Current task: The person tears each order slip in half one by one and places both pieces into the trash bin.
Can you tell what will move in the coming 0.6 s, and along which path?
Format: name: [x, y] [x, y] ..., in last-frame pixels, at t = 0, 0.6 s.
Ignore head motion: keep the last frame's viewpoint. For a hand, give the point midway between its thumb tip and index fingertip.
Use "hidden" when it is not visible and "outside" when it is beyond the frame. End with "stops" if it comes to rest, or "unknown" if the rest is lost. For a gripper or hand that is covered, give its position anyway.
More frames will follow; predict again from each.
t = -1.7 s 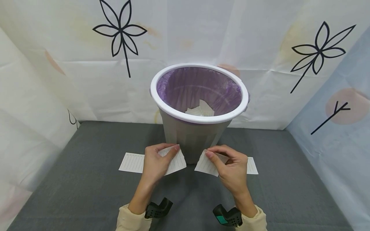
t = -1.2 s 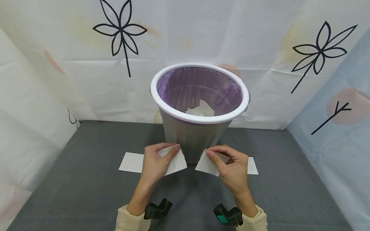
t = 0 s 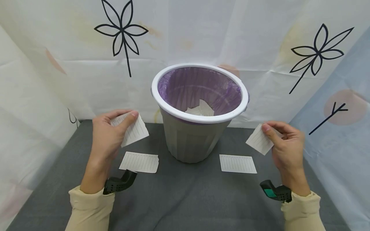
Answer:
torn half of white order slip: [132, 130] [124, 82]
torn half of white order slip: [262, 139] [287, 94]
left hand: [136, 113] [128, 62]
right hand: [263, 126] [293, 75]

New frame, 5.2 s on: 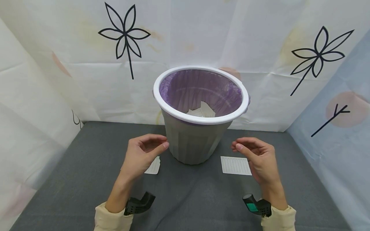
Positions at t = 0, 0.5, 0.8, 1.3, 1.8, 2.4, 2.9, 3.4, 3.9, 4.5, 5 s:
white lined order slip: [150, 166] [150, 166] [150, 166] [150, 166] [150, 166] [150, 166] [143, 163] [144, 163] [145, 167] [157, 163] [174, 163]
left hand: [166, 144] [166, 145] [158, 143] [142, 143] [132, 153] [131, 158] [133, 160] [134, 161] [133, 162] [139, 159] [157, 157]
right hand: [237, 145] [234, 148] [230, 148] [218, 153] [187, 168] [151, 166] [148, 163] [150, 163] [148, 165] [152, 164] [173, 159]

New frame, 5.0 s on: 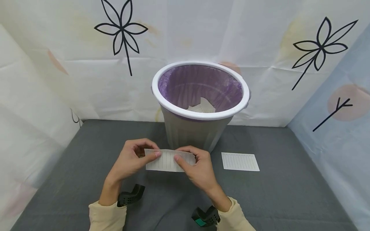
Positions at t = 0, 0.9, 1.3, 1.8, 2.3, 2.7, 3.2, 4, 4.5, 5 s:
white lined order slip: [168, 160] [190, 158] [196, 155] [197, 157] [198, 158] [198, 159] [196, 159] [193, 162] stops
left hand: [157, 155] [183, 151] [191, 150] [195, 151] [196, 152] [196, 151] [195, 151] [192, 152] stops
right hand: [173, 156] [195, 150] [201, 149] [200, 151] [201, 151] [200, 152] [198, 152] stops

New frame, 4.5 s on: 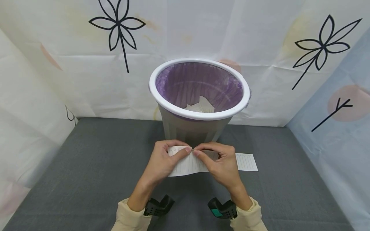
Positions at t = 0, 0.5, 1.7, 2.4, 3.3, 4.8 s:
white lined order slip: [192, 162] [191, 162] [189, 158] [175, 154] [151, 146] [180, 47]
torn half of white order slip: hidden hidden hidden [205, 157] [232, 149] [236, 50]
left hand: [190, 151] [189, 150] [184, 146] [177, 142] [154, 131] [191, 28]
right hand: [193, 153] [194, 152] [197, 150] [203, 147] [233, 137] [236, 28]

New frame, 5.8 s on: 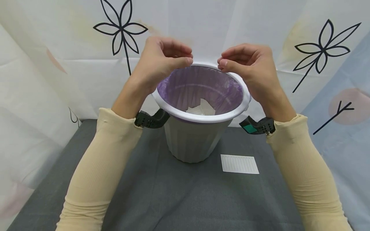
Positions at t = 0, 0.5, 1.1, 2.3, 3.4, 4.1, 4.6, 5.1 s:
left hand: [190, 57] [179, 77] [168, 122] [190, 152] [228, 165] [232, 157] [231, 160] [233, 164]
right hand: [221, 60] [237, 81] [243, 123] [245, 142] [245, 150] [242, 157] [240, 162] [240, 162]

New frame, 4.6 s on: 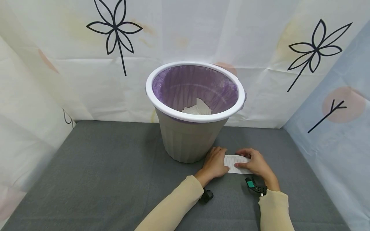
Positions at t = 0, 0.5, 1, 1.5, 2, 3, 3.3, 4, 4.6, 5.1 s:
white lined order slip: [236, 164] [235, 167] [233, 165] [221, 165] [207, 165] [194, 159] [192, 159] [191, 159] stops
left hand: [227, 159] [229, 163] [229, 163] [218, 162] [204, 160] [190, 154] [188, 151] [190, 151] stops
right hand: [236, 161] [236, 161] [233, 161] [225, 160] [214, 159] [201, 152] [200, 153] [197, 152] stops

